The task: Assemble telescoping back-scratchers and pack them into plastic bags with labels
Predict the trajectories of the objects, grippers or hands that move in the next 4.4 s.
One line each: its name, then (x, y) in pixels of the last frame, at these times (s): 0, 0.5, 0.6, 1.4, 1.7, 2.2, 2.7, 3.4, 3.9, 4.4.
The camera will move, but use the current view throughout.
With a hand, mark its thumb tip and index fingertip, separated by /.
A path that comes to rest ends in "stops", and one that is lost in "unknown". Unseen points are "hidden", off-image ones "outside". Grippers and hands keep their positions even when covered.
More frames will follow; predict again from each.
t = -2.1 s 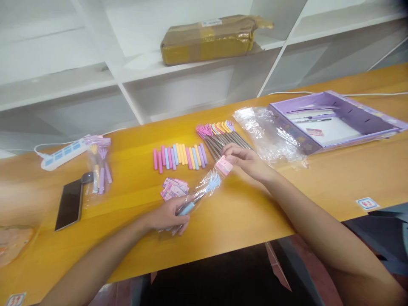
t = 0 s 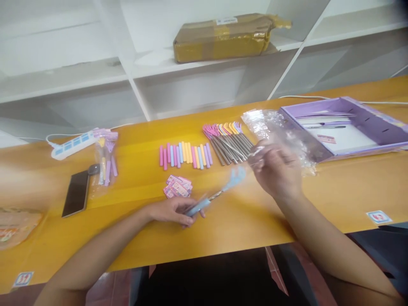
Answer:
blue back-scratcher: (218, 193) (210, 200) (206, 195) (228, 230) (227, 239) (228, 243) (229, 243) (263, 174) (225, 134) (224, 141)
blue handle sleeve: (198, 207) (185, 215) (185, 215) (202, 226) (201, 226) (200, 225) (198, 222) (149, 159) (157, 145) (154, 156)
clear plastic bag: (255, 158) (305, 99) (284, 115) hidden hidden hidden hidden hidden hidden hidden
left hand: (195, 225)/(204, 218) (197, 217)/(200, 220) (196, 210)/(202, 216) (204, 229)/(200, 229) (198, 221)/(192, 225) (193, 204)/(189, 216) (192, 200)/(189, 214) (157, 165)/(147, 149) (156, 153)/(154, 139) (151, 151)/(155, 150)
right hand: (265, 158)/(255, 163) (312, 84)/(308, 100) (281, 108)/(279, 112) (204, 232)/(223, 237) (201, 228)/(215, 241) (205, 226)/(221, 240) (211, 230)/(227, 243) (253, 174)/(285, 187) (229, 136)/(222, 134) (223, 140)/(219, 137)

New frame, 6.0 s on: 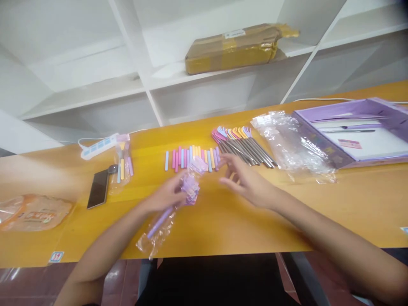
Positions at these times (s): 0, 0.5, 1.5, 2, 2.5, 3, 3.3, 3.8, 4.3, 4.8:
purple back-scratcher: (173, 207) (186, 221) (187, 221) (188, 221) (187, 230) (188, 221) (214, 197) (209, 202) (211, 204) (221, 204)
purple handle sleeve: (158, 224) (169, 239) (171, 238) (172, 239) (165, 238) (172, 241) (198, 214) (189, 220) (197, 223) (203, 213)
clear plastic bag: (168, 214) (181, 227) (184, 225) (184, 227) (187, 230) (183, 229) (216, 193) (236, 171) (300, 127) hidden
pink label card: (198, 167) (213, 187) (211, 186) (214, 186) (212, 185) hidden hidden hidden hidden hidden
left hand: (183, 196)/(191, 170) (207, 212)/(213, 194) (208, 210)/(208, 191) (208, 212)/(211, 190) (208, 237)/(217, 233) (207, 213)/(206, 216) (201, 213)/(211, 217) (206, 214)/(212, 220) (206, 219)/(214, 213) (204, 212)/(208, 206)
right hand: (220, 177)/(217, 160) (211, 191)/(210, 184) (218, 181)/(217, 179) (219, 180)/(216, 184) (211, 177)/(215, 183) (214, 207)/(216, 207) (232, 164)/(238, 180) (259, 148)/(256, 153) (302, 118)/(301, 114) (212, 216)/(216, 216)

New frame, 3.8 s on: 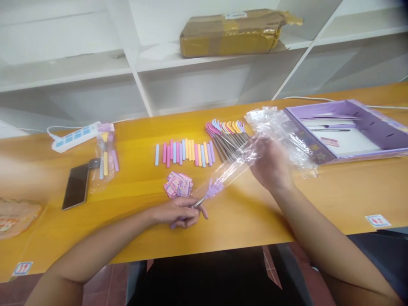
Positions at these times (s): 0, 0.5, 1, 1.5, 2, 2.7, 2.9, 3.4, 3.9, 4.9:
purple back-scratcher: (203, 200) (205, 201) (216, 201) (211, 214) (211, 216) (250, 164) (268, 117) (236, 137) hidden hidden
purple handle sleeve: (182, 218) (188, 222) (195, 211) (192, 212) (190, 206) (141, 152) (144, 152) (158, 163) stops
clear plastic bag: (233, 167) (293, 123) hidden hidden hidden hidden hidden hidden hidden hidden
clear plastic bag: hidden hidden hidden hidden hidden hidden hidden hidden (102, 159) (108, 149)
left hand: (200, 212)/(206, 218) (199, 217)/(208, 210) (199, 210)/(202, 204) (195, 212)/(191, 214) (190, 195)/(183, 203) (147, 159)/(140, 146) (154, 162)/(147, 148) (152, 160)/(153, 153) (140, 156)/(141, 149) (110, 156)/(98, 151)
right hand: (259, 144)/(254, 149) (296, 114)/(295, 110) (208, 215)/(211, 214) (193, 216)/(208, 220) (192, 210)/(205, 217) (239, 158)/(233, 170) (251, 123)/(267, 136) (230, 134)/(232, 135) (236, 144)/(238, 148) (230, 158)/(231, 162)

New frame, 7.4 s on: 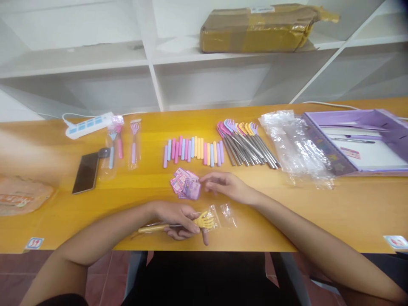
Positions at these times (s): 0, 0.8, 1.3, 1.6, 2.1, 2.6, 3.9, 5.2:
yellow back-scratcher: (182, 224) (216, 201) (208, 202) (213, 209) (218, 199) (234, 231) (250, 257) (243, 291)
yellow handle sleeve: (155, 229) (195, 220) (185, 222) (188, 226) (201, 209) hidden (205, 236) (186, 258)
clear plastic bag: (188, 223) (217, 197) (295, 137) (319, 129) hidden hidden hidden hidden
left hand: (203, 235)/(209, 249) (201, 223)/(209, 230) (203, 234)/(214, 226) (202, 229)/(211, 227) (207, 217)/(209, 219) (199, 211)/(194, 218) (194, 221)/(194, 230) (170, 236)/(178, 247)
right hand: (208, 184)/(204, 183) (245, 157)/(248, 163) (301, 126)/(289, 136) (325, 104)/(320, 112) (232, 206)/(238, 205) (208, 217)/(221, 231) (213, 245)/(235, 253) (218, 283)/(240, 284)

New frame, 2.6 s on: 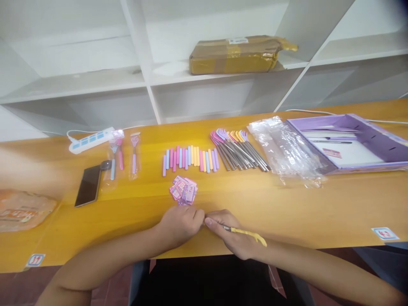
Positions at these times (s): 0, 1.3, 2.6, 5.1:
yellow back-scratcher: (231, 229) (245, 253) (242, 289) hidden
yellow handle sleeve: hidden (206, 239) (189, 261) (165, 160)
clear plastic bag: (135, 157) (135, 157) (135, 157) (143, 151)
left hand: (199, 216)/(194, 223) (194, 225)/(194, 234) (172, 242)/(180, 252) (140, 159)/(139, 154)
right hand: (206, 218)/(220, 232) (212, 244)/(233, 251) (220, 282)/(240, 282) (234, 166)/(229, 171)

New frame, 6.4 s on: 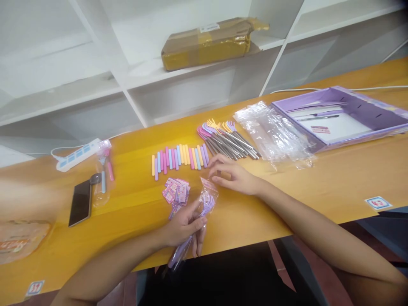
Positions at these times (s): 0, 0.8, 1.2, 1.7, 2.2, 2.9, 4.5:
purple back-scratcher: (193, 226) (189, 233) (192, 244) (193, 212) (219, 195) (212, 199) (229, 244)
purple handle sleeve: (179, 253) (170, 253) (165, 256) (181, 239) (206, 213) (200, 216) (201, 228)
clear plastic bag: (191, 229) (187, 236) (197, 241) (193, 215) (229, 174) hidden hidden
pink label card: (209, 186) (216, 185) (182, 194) hidden hidden hidden hidden
left hand: (207, 219)/(206, 195) (206, 233)/(217, 212) (211, 256)/(225, 252) (206, 219)/(215, 217) (208, 222)/(217, 224) (211, 223)/(207, 228) (196, 207)/(194, 218)
right hand: (213, 179)/(210, 180) (214, 177)/(216, 183) (195, 187)/(191, 185) (209, 169)/(212, 183) (254, 132)/(246, 140) unknown

